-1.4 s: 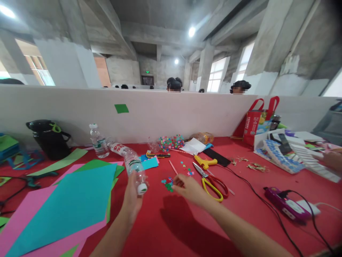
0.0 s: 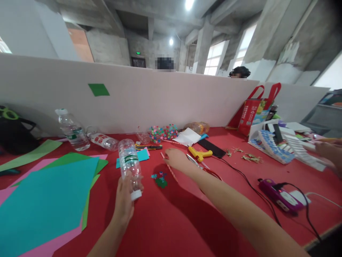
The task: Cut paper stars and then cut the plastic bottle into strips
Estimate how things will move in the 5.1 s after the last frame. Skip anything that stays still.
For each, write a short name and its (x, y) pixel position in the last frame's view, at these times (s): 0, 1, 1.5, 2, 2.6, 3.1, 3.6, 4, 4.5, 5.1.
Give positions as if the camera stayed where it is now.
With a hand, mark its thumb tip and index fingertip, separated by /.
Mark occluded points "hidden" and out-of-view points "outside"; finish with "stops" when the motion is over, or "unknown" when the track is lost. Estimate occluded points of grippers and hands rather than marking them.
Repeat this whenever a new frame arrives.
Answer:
clear plastic bottle with white cap: (130, 166) (144, 167) (121, 166) (98, 164) (102, 164) (103, 162) (101, 163) (102, 163) (98, 164) (102, 164)
yellow and black utility knife: (149, 147) (165, 178) (141, 173) (117, 168) (121, 168) (122, 168) (120, 168) (122, 169) (118, 170) (122, 170)
teal and pink paper strips: (141, 156) (141, 156) (135, 173) (134, 172) (139, 176) (139, 177) (139, 178) (138, 179) (133, 185) (131, 193)
green bottle label: (130, 158) (143, 160) (119, 157) (92, 154) (97, 155) (99, 152) (97, 153) (98, 153) (93, 155) (98, 154)

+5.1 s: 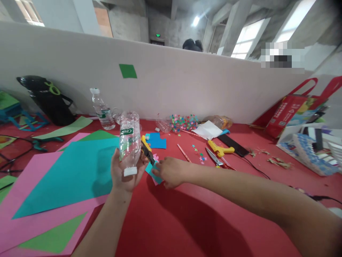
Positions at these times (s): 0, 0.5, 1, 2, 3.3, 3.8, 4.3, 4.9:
clear plastic bottle with white cap: (130, 141) (131, 141) (128, 141) (169, 154) (172, 151) (174, 152) (176, 152) (178, 152)
yellow and black utility knife: (148, 150) (148, 150) (145, 148) (195, 162) (189, 171) (188, 169) (191, 165) (203, 161)
teal and pink paper strips: (154, 172) (153, 168) (162, 152) stops
green bottle label: (127, 132) (128, 131) (125, 131) (171, 148) (172, 150) (174, 150) (176, 151) (178, 152)
left hand: (117, 147)/(136, 142) (118, 147)/(135, 142) (116, 148)/(134, 142) (168, 164)/(171, 160) (173, 165)/(165, 155) (174, 169)/(166, 156) unknown
right hand: (163, 185)/(156, 174) (158, 182)/(154, 179) (176, 146)/(167, 145) (195, 169)/(193, 161) (191, 176)/(188, 166) (189, 174)/(188, 166) (191, 171)/(188, 164) (192, 166)/(196, 166)

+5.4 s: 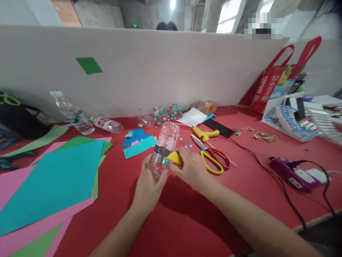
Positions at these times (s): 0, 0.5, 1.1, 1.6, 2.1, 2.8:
clear plastic bottle with white cap: (164, 150) (163, 153) (154, 155) (165, 162) (152, 159) (162, 171)
yellow and black utility knife: (171, 156) (190, 145) (193, 148) (185, 156) (198, 146) (185, 151)
green bottle label: (165, 161) (167, 157) (182, 152) (178, 158) (181, 146) hidden
left hand: (165, 167)/(153, 154) (160, 164)/(158, 157) (140, 161)/(160, 162) (162, 165)/(166, 160) (141, 161)/(155, 160) (162, 171)/(164, 164)
right hand: (173, 161)/(176, 160) (183, 148)/(185, 150) (184, 146)/(187, 149) (171, 160)/(177, 160) (188, 142)/(190, 145) (174, 164)/(182, 162)

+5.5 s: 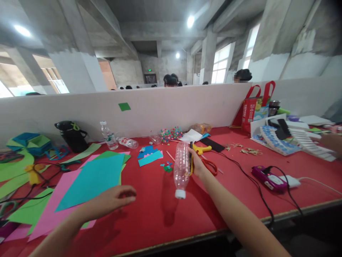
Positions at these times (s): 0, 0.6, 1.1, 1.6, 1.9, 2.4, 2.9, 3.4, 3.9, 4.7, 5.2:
clear plastic bottle with white cap: (182, 168) (148, 157) (145, 165) (161, 169) (157, 173) (158, 174) (161, 174) (147, 171) stops
yellow and black utility knife: (191, 158) (181, 167) (177, 160) (184, 162) (172, 177) (168, 179) (167, 178) (161, 173) (157, 173) (156, 175) (158, 172)
right hand: (183, 150)/(181, 150) (171, 162)/(169, 163) (172, 160)/(171, 159) (181, 159)/(182, 162) (173, 180)/(171, 180) (173, 184)/(172, 184) (173, 183)/(171, 183) (164, 178)/(165, 177) (160, 176)/(160, 176) (164, 180)/(161, 179) (162, 174)/(163, 176)

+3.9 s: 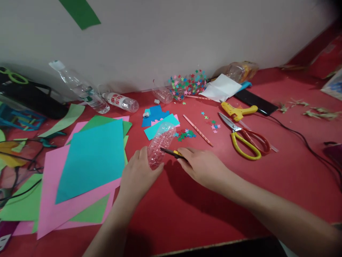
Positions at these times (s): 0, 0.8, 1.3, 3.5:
right hand: (181, 159)/(180, 157) (188, 164)/(181, 160) (184, 157)/(185, 158) (173, 167)/(172, 159)

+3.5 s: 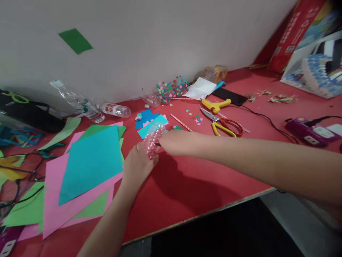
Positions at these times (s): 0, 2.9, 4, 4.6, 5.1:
clear plastic bottle with white cap: (152, 141) (145, 139) stops
yellow and black utility knife: (159, 144) (154, 146) stops
left hand: (155, 154)/(147, 149) (147, 150)/(139, 143) stops
right hand: (163, 156)/(162, 150) (160, 156)/(159, 149) (156, 152)/(156, 147) unknown

